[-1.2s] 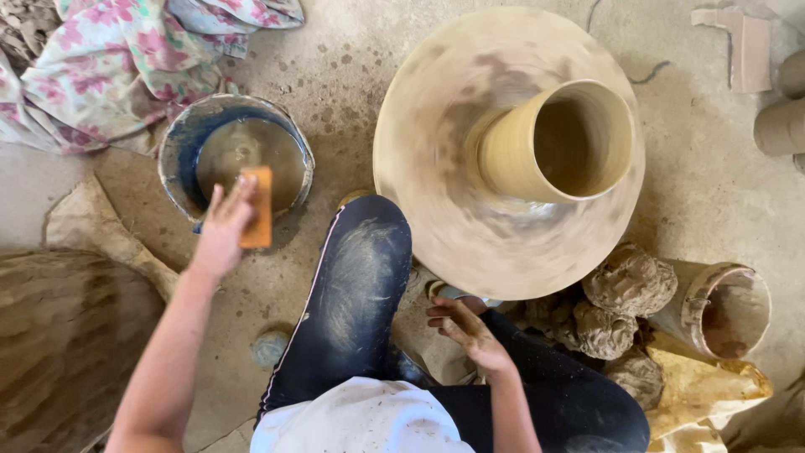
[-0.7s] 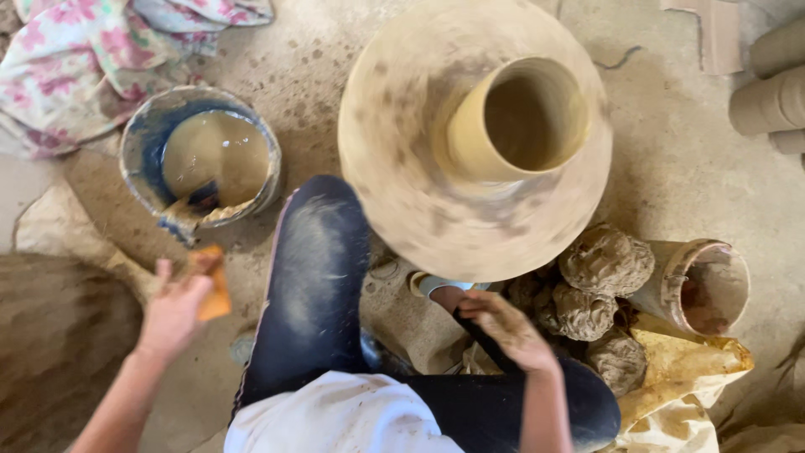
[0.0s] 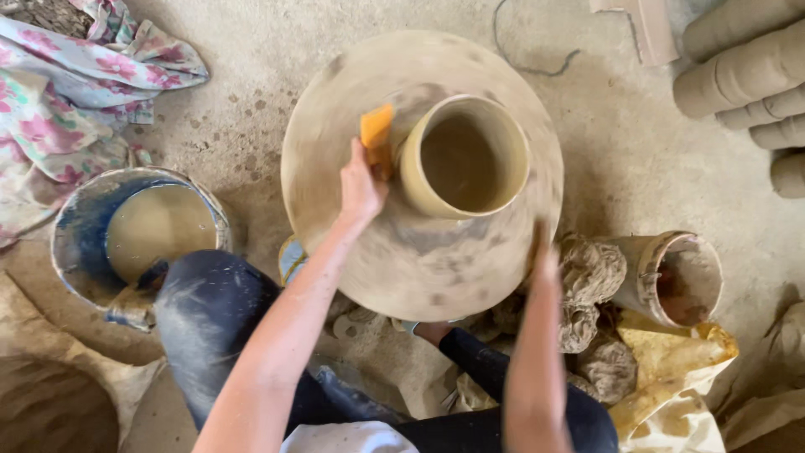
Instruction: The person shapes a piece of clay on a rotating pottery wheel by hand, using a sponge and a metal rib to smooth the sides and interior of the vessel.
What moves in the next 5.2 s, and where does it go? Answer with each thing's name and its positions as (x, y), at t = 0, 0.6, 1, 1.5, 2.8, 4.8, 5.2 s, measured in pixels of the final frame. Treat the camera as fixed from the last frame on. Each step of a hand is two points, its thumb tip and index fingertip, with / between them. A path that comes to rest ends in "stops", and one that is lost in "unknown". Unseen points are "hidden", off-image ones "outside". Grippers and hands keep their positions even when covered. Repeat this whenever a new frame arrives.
orange rectangular rib: (376, 132) (407, 153) (411, 176) (419, 180) (424, 189) (124, 113) (158, 233)
left hand: (376, 173)/(365, 143) (391, 190)/(382, 154) (395, 200)/(394, 172) (405, 207)/(396, 172) (405, 209)/(405, 177) (214, 162)/(184, 117) unknown
right hand: (544, 219)/(536, 229) (498, 126)/(481, 122) (435, 165)/(435, 167) (437, 169)/(442, 174) (442, 183)/(449, 192) (608, 231)/(617, 198) (563, 248)/(564, 222)

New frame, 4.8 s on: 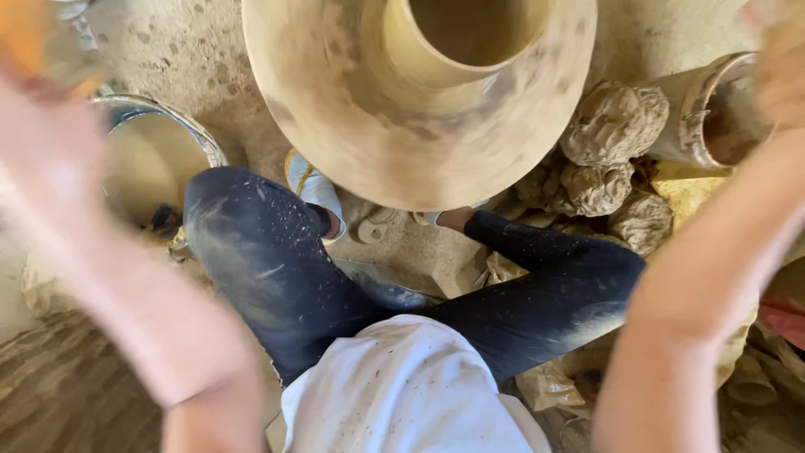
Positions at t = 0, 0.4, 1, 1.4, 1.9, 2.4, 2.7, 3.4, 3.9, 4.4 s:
orange rectangular rib: (28, 38) (135, 180) stops
wet cylindrical clay pot: (463, 28) (463, 28) (463, 28) (463, 28) (463, 28) (463, 28) (463, 28) (463, 28) (459, 15) outside
cutting string with stick handle: hidden hidden hidden (453, 208) (520, 234) (569, 84) (588, 25) (402, 258) (390, 251) (390, 251)
right hand: (663, 66)/(668, 26) (597, 113)/(594, 83) (544, 154)/(560, 130) (512, 166)/(553, 158) (589, 245)/(560, 263) outside outside (394, 268)/(407, 258) (435, 121)/(491, 57) (438, 95)/(481, 39)

